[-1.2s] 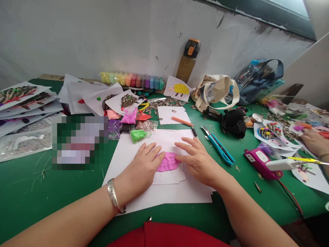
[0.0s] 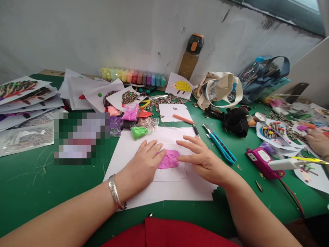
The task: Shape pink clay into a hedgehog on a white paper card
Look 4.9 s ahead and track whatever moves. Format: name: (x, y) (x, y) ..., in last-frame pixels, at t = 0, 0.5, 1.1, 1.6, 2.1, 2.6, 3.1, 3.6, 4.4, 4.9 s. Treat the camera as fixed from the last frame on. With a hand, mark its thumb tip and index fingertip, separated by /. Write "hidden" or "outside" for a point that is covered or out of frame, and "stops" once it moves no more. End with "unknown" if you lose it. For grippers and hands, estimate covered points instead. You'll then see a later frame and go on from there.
right hand: (193, 160)/(174, 163) (187, 166)/(170, 169) (184, 166)/(167, 169) (187, 164)/(170, 166) (186, 160)/(169, 158) (185, 159)/(169, 157) (183, 156)/(166, 151) (189, 156)/(170, 151) (188, 156)/(172, 152) (189, 156)/(173, 154)

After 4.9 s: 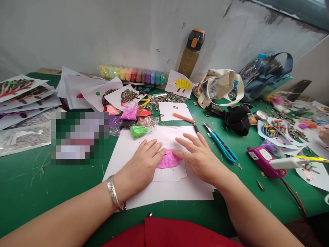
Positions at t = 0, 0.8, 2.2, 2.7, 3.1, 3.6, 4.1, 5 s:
left hand: (149, 159)/(165, 151) (149, 159)/(165, 151) (149, 159)/(165, 151) (150, 159)/(165, 151) (149, 159)/(165, 151) (150, 159)/(165, 151) (150, 159)/(165, 151) (147, 152)/(161, 146)
right hand: (189, 155)/(173, 154) (191, 152)/(174, 152) (193, 163)/(178, 166) (195, 164)/(177, 168) (195, 164)/(177, 167) (196, 162)/(176, 164) (195, 160)/(175, 159) (189, 155)/(167, 150)

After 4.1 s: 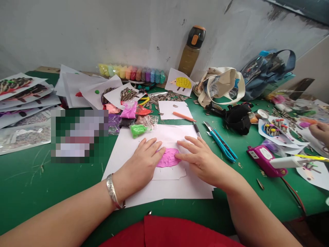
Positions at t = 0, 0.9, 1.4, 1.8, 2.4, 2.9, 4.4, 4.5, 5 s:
pink clay: (168, 157) (165, 157) (160, 157) (158, 157) (157, 157) (161, 157) stops
white paper card with hedgehog outline: (168, 168) (163, 168) (157, 167) (155, 168) (155, 168) (158, 168) (161, 167) stops
left hand: (149, 157)/(165, 150) (146, 150)/(160, 144) (141, 147)/(153, 146) (143, 148)/(155, 149) (143, 147)/(155, 150) (141, 148)/(154, 148) (144, 148)/(156, 148) stops
right hand: (194, 159)/(175, 158) (188, 154)/(166, 149) (175, 155)/(157, 151) (169, 156)/(153, 154) (167, 157)/(150, 154) (177, 155)/(158, 151) (180, 152)/(159, 147) (179, 153)/(160, 149) (181, 151)/(163, 148)

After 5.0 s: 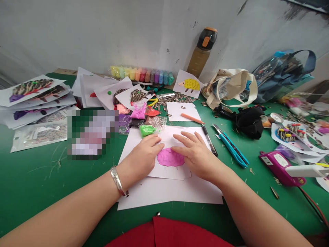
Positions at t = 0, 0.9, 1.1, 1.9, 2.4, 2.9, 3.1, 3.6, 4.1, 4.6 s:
right hand: (189, 153)/(171, 149) (196, 158)/(173, 155) (196, 158)/(175, 158) (199, 154)/(179, 154) (198, 155)/(179, 153) (197, 152)/(177, 148) (195, 152)/(176, 149) (193, 157)/(173, 153) (192, 158)/(171, 152) (182, 153)/(179, 132)

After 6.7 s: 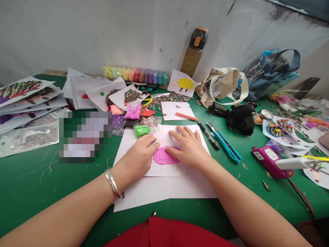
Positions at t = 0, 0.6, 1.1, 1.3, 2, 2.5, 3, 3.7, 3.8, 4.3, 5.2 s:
right hand: (168, 148)/(169, 136) (170, 150)/(172, 133) (173, 153)/(173, 136) (174, 155)/(173, 136) (169, 166)/(169, 138) (159, 161)/(162, 137) (161, 160)/(164, 136) (174, 158)/(170, 137) (172, 160)/(170, 139) (168, 162)/(168, 139) (177, 162)/(170, 141)

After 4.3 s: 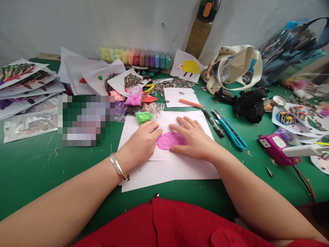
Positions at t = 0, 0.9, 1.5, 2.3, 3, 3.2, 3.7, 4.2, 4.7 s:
right hand: (170, 148)/(170, 126) (179, 148)/(172, 128) (180, 146)/(173, 127) (182, 142)/(174, 128) (181, 141)/(174, 128) (180, 141)/(174, 127) (179, 141)/(174, 126) (178, 143)/(173, 126) (178, 152)/(172, 134)

